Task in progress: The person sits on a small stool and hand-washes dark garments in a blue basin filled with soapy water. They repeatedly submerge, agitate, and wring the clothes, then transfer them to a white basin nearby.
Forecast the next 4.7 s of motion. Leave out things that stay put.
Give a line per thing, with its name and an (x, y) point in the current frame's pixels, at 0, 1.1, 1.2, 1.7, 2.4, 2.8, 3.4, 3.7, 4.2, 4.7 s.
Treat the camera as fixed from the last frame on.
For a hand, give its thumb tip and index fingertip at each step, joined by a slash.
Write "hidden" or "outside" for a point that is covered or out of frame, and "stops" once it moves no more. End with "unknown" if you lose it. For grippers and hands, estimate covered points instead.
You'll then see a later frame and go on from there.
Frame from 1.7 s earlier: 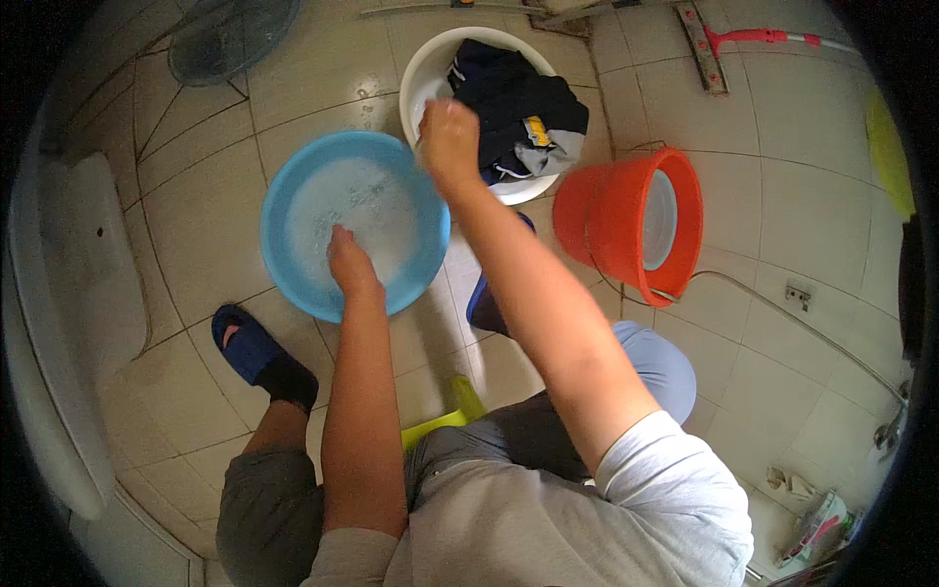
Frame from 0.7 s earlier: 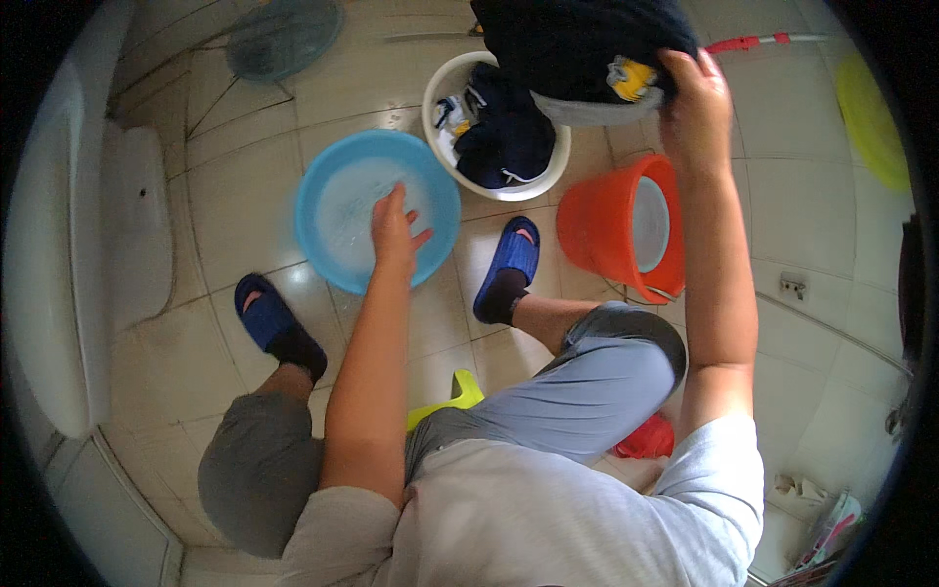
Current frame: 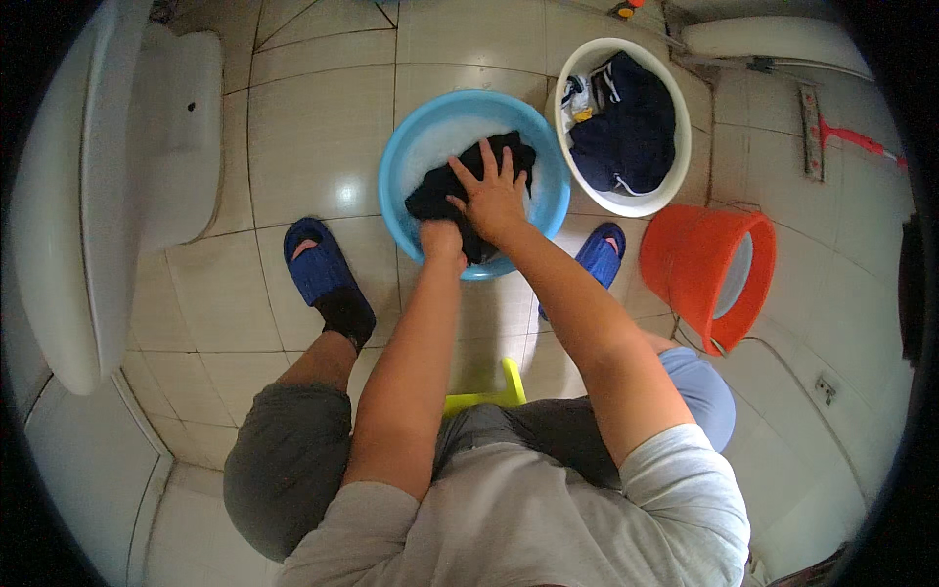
black garment with yellow print: (467, 194) (457, 177) (465, 173) (463, 198) (458, 171) (452, 175) (447, 167) (450, 190) (455, 195) (456, 201)
left hand: (438, 196)/(447, 188) (465, 181)/(454, 188) (484, 178)/(461, 166) (462, 223)/(445, 212) (461, 216)/(456, 211) (453, 214)/(447, 208) (465, 209)/(458, 200) (453, 209)/(441, 207) stops
right hand: (458, 202)/(453, 159) (483, 182)/(477, 192) (491, 184)/(490, 188) (440, 173)/(451, 155) (449, 179)/(460, 163) (443, 154)/(455, 136) (442, 174)/(444, 146) (436, 172)/(441, 148) (434, 165)/(437, 152) (438, 162)/(439, 152)

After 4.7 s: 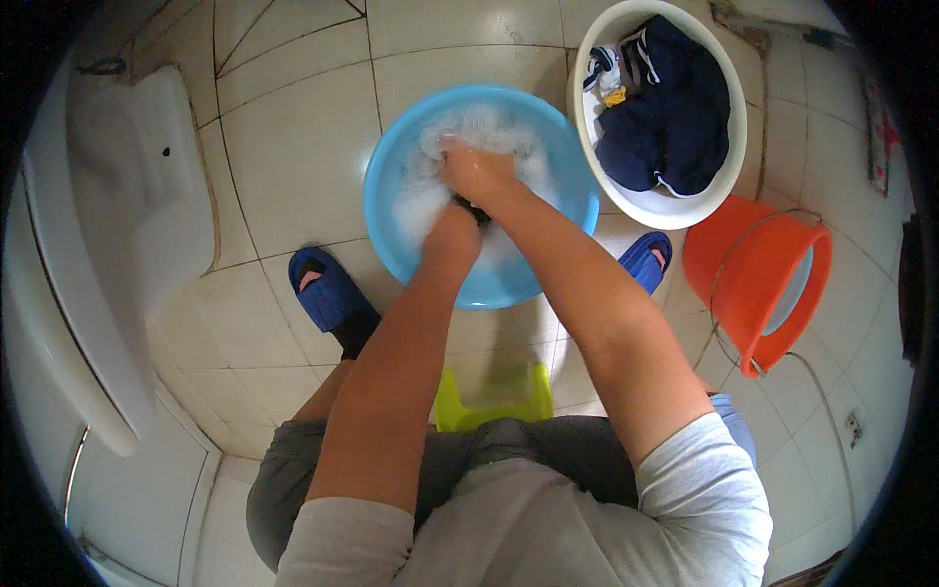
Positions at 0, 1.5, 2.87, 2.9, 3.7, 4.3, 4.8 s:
black garment with yellow print: (469, 205) (454, 185) (463, 183) (453, 187) (469, 191) (456, 169) (464, 179)
left hand: (475, 215)/(464, 204) (468, 220)/(456, 209) (427, 206)/(456, 189) (421, 205)/(453, 186) (468, 204)/(456, 202) (481, 224)/(471, 228) (473, 218)/(463, 210)
right hand: (443, 165)/(445, 149) (442, 165)/(468, 154) (449, 182)/(471, 142) (444, 188)/(467, 149) (465, 167)/(474, 129) (451, 176)/(459, 157) (472, 180)/(479, 160)

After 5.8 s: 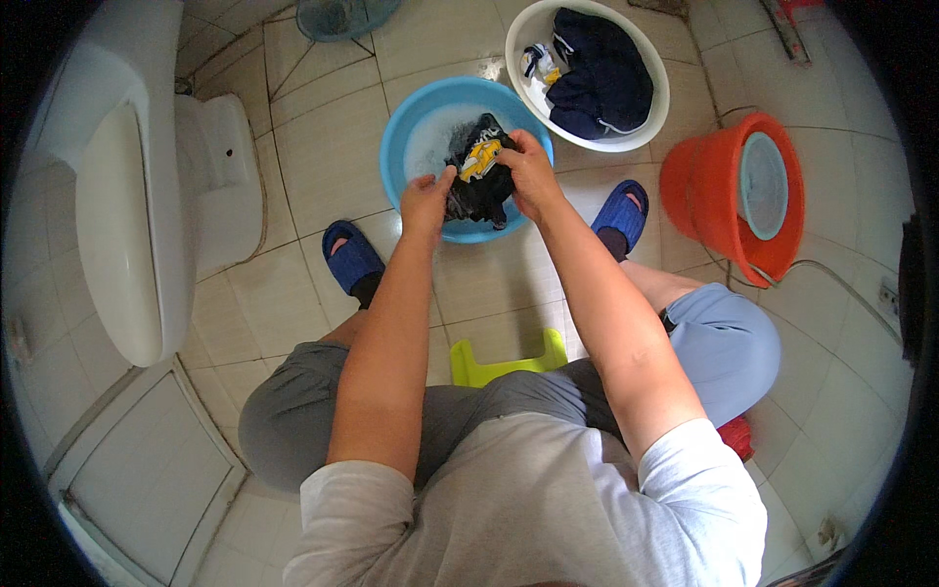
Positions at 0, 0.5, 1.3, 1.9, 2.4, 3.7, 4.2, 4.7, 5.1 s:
black garment with yellow print: (480, 172) (487, 160) (468, 153) (435, 155) (468, 166) (479, 180) (475, 180) (463, 170) (467, 165)
left hand: (452, 171)/(436, 176) (481, 168)/(485, 170) (411, 154)/(415, 153) (419, 159)/(437, 161) (446, 158)/(460, 162) (454, 186)/(462, 179) stops
right hand: (493, 155)/(493, 144) (496, 141)/(494, 113) (520, 134)/(536, 111) (437, 166)/(443, 148) (459, 149)/(475, 139) (457, 167)/(457, 145) (448, 172)/(457, 153) (448, 161)/(459, 153) (450, 169)/(458, 153)

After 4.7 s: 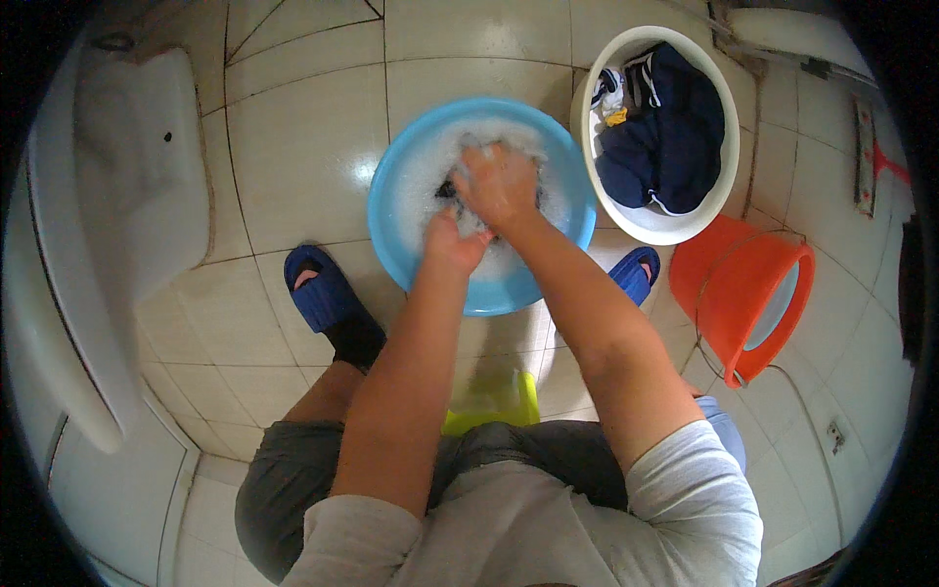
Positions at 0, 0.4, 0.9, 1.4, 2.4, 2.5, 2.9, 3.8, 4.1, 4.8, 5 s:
left hand: (451, 202)/(463, 193) (445, 206)/(462, 193) (445, 206)/(462, 192) (445, 205)/(463, 190) (446, 202)/(464, 188) (449, 201)/(466, 185) (445, 189)/(467, 181) (478, 215)/(424, 171) (498, 232)/(471, 197) (467, 237)/(456, 231) (464, 241)/(457, 237)
right hand: (454, 183)/(468, 171) (458, 202)/(470, 177) (463, 198)/(474, 179) (461, 197)/(468, 175) (457, 173)/(470, 154) (461, 163)/(472, 157) (479, 174)/(495, 166) (482, 198)/(510, 157) (479, 171)/(481, 162) (448, 169)/(456, 154) (467, 196)/(476, 171)

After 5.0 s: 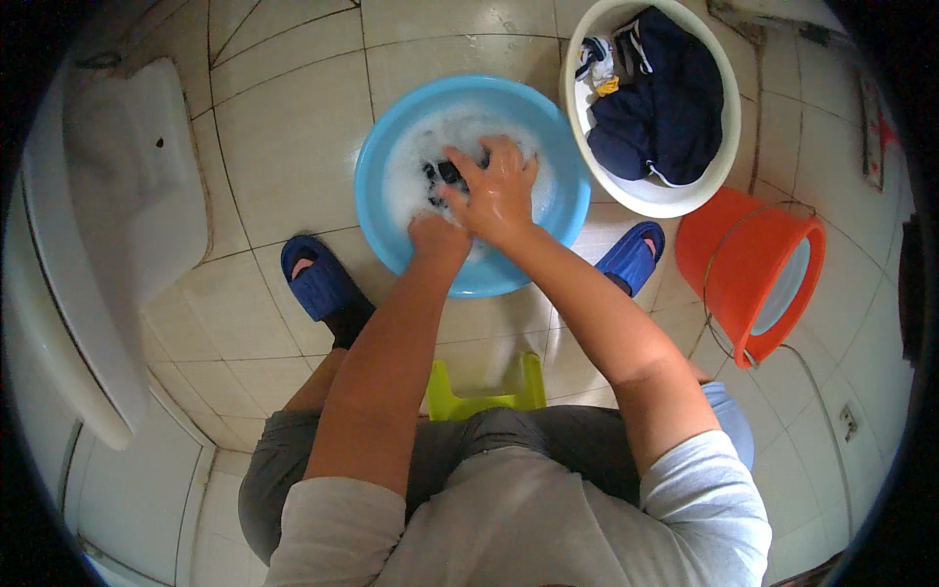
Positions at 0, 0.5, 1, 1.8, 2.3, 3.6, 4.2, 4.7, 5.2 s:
black garment with yellow print: (452, 176) (457, 179) (452, 174) (478, 184) (479, 200) (458, 194) (446, 184) (475, 175) (455, 184)
left hand: (461, 222)/(455, 219) (462, 227)/(457, 226) (463, 221)/(457, 216) (451, 207)/(435, 190) (442, 177)/(462, 168) (440, 178)/(447, 170) (419, 163)/(447, 152) (461, 190)/(480, 184) (437, 183)/(456, 171)
right hand: (456, 176)/(464, 150) (459, 181)/(461, 156) (463, 184)/(452, 162) (477, 173)/(485, 162) (495, 224)/(497, 175) (459, 169)/(469, 187) (441, 197)/(452, 175) (460, 162)/(478, 138) (436, 189)/(447, 169)

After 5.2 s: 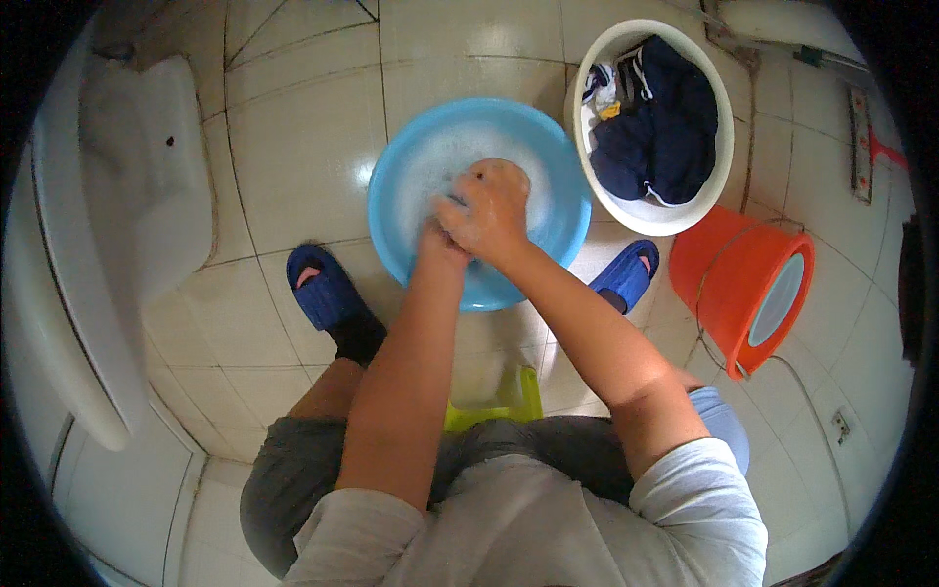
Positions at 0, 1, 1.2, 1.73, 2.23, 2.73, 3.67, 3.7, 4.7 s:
black garment with yellow print: (461, 200) (460, 188) (457, 186) (435, 194) (440, 195) (445, 195) (461, 186) (459, 177) (483, 200)
left hand: (441, 199)/(460, 188) (446, 204)/(458, 186) (441, 210)/(453, 196) (422, 196)/(441, 190) (430, 200)/(451, 195) (443, 199)/(460, 189) (445, 204)/(460, 190) (445, 206)/(459, 191) (463, 192)/(462, 190)
right hand: (444, 204)/(455, 185) (446, 195)/(452, 169) (452, 187)/(467, 165) (430, 191)/(433, 173) (435, 199)/(441, 179) (448, 192)/(449, 175) (452, 198)/(452, 174) (452, 193)/(452, 170) (503, 207)/(508, 188)

